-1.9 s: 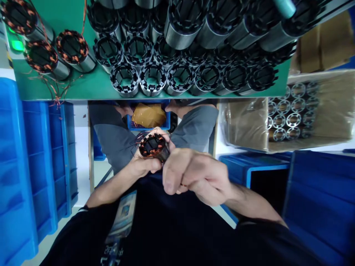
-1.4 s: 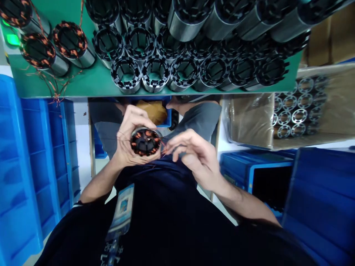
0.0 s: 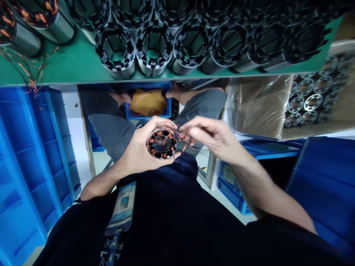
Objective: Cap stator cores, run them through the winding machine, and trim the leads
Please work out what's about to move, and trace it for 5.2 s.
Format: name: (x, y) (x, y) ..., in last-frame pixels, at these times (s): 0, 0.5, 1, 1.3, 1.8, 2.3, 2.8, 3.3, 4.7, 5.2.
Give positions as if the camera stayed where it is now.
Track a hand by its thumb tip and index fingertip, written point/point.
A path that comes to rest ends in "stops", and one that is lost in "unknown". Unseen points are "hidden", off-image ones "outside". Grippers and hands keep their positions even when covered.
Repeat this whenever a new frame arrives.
copper-wound stator: (162, 143) (163, 163) (159, 142) (157, 146) (160, 151) (157, 150) (164, 160) (172, 149) (126, 154) (126, 153)
left hand: (179, 157)/(176, 130) (177, 180)/(179, 148) (180, 156)/(168, 127) (188, 167)/(167, 132) (177, 154)/(171, 135) (161, 147)/(166, 138) (189, 178)/(185, 152) (151, 181)/(151, 152) (119, 146)/(140, 152) (138, 156)/(129, 140)
right hand: (180, 136)/(177, 136) (184, 144)/(190, 145) (204, 164)/(190, 165) (194, 148)/(182, 151) (233, 159)/(238, 164) (195, 118)/(189, 114) (185, 149)/(191, 157) (185, 154)/(195, 159) unknown

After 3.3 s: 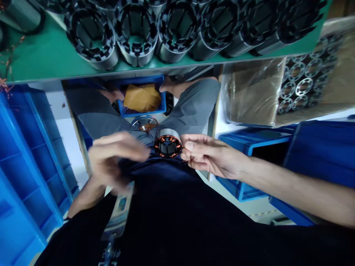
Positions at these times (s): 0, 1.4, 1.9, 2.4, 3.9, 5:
copper-wound stator: (168, 144) (120, 152) (121, 151) (119, 136) (120, 120) (128, 122)
blue-handled wire cutters: hidden hidden hidden hidden (154, 140) (147, 127)
left hand: (147, 178)/(147, 149) (112, 144)/(135, 149) (134, 154)/(123, 138) (130, 141)/(127, 123) (125, 127)/(119, 122) (133, 124)/(127, 121)

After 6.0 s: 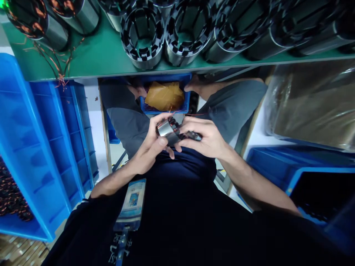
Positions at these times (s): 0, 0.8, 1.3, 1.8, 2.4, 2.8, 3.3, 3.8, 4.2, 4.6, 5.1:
copper-wound stator: (169, 131) (167, 134) (164, 129) (164, 132) (163, 131) (168, 134) (152, 132) outside (38, 198) (31, 192) hidden
blue-handled wire cutters: (192, 136) (198, 150) (194, 145) (195, 144) (193, 140) (193, 144) (187, 123) (163, 131) (150, 135) (152, 143) (154, 143)
left hand: (164, 141)/(169, 114) (172, 148)/(173, 118) (163, 135)/(163, 119) (171, 139)/(162, 122) (162, 131)/(154, 124) (166, 136)/(160, 132) (150, 126)/(151, 121) (27, 227)/outside (52, 196)/(37, 189) (39, 189)/(30, 183) outside
right hand: (174, 146)/(177, 138) (189, 148)/(178, 132) (191, 144)/(175, 120) (189, 142)/(175, 123) (187, 138)/(172, 121) (189, 140)/(172, 120) (179, 130)/(173, 117) unknown

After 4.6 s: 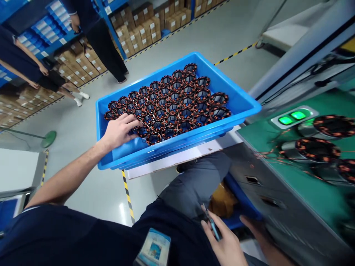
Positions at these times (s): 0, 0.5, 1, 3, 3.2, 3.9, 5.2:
blue-handled wire cutters: (211, 222) (229, 236) outside outside outside (255, 219) outside
copper-wound stator: (311, 151) (311, 151) (335, 138) outside outside (245, 200) outside
left hand: (137, 134)/(141, 126) (240, 154)/(255, 142) (337, 164)/(321, 150) outside outside (250, 202)/(247, 197) outside
right hand: (204, 221)/(202, 210) (220, 233)/(218, 219) outside outside outside (252, 209)/(241, 214) outside

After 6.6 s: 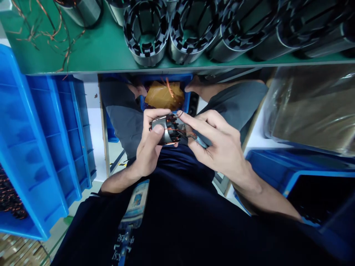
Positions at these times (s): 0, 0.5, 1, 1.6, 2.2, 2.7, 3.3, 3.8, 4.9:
blue-handled wire cutters: (195, 137) (197, 141) (195, 140) (189, 139) (174, 125) (150, 123) (142, 133) hidden (185, 144)
copper-wound stator: (165, 130) (169, 133) (168, 131) (167, 138) (59, 188) (41, 204) (27, 210) hidden hidden
copper-wound stator: (81, 10) (81, 10) (81, 10) (81, 10) (81, 10) (81, 10) (81, 10) (81, 10) (151, 151)
left hand: (162, 125)/(167, 116) (166, 130)/(166, 121) (171, 135)/(163, 123) (165, 125)/(162, 131) (61, 202)/(54, 178) (49, 203)/(43, 195) (40, 204)/(29, 192) (9, 155)/outside (165, 171)/(160, 137)
right hand: (190, 135)/(176, 111) (188, 137)/(173, 124) (190, 135)/(178, 114) (185, 138)/(171, 121) (165, 131)/(164, 120) (143, 133)/(146, 122) (137, 141)/(138, 132) unknown

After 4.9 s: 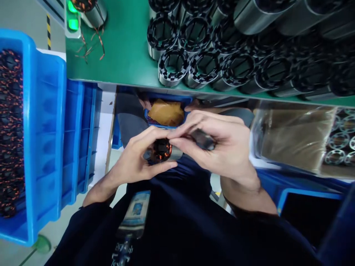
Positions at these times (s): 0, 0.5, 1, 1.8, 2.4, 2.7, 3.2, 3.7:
blue-handled wire cutters: (202, 139) (213, 129) (190, 149) (179, 132) (170, 114) (187, 124) (204, 138) (234, 119)
copper-wound stator: (165, 150) (171, 135) (167, 129) (163, 121) (157, 119) (169, 126) (170, 134) (177, 136)
left hand: (175, 169)/(177, 137) (171, 132)/(165, 130) unknown
right hand: (169, 142)/(174, 144) (181, 134)/(183, 131) (186, 151)/(179, 145) (169, 136)/(169, 134) (160, 118)/(164, 123) (169, 139)/(173, 135) (174, 151)/(179, 139) (203, 129)/(205, 134)

